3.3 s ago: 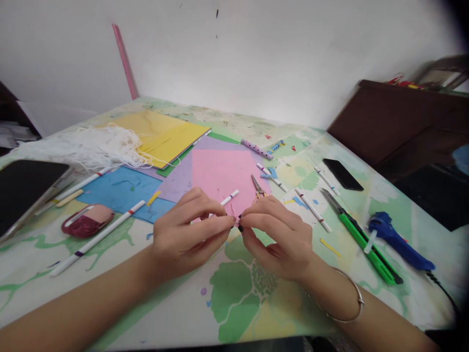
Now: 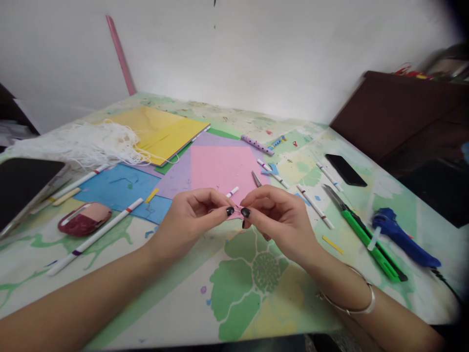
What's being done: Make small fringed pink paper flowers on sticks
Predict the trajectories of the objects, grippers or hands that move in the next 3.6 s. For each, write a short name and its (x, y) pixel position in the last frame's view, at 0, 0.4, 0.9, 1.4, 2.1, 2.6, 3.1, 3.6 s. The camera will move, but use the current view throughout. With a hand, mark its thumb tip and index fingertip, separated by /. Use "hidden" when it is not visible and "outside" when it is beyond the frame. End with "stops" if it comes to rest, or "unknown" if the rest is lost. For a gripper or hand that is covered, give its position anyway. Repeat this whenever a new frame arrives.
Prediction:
thin pink paper strip: hidden hidden hidden (242, 219) (243, 219) (240, 203) stops
left hand: (232, 209)/(231, 215) (232, 210)/(226, 217) (234, 212)/(227, 217) (228, 203)/(219, 210) (227, 201)/(227, 203) (234, 203)/(234, 203) (236, 206)/(235, 206) (236, 208)/(235, 206)
right hand: (245, 212)/(242, 206) (243, 215)/(237, 214) (246, 215)/(238, 216) (256, 203)/(251, 203) (252, 217)/(247, 219) (245, 205)/(240, 201) (245, 206)/(237, 201) (244, 206)/(237, 204)

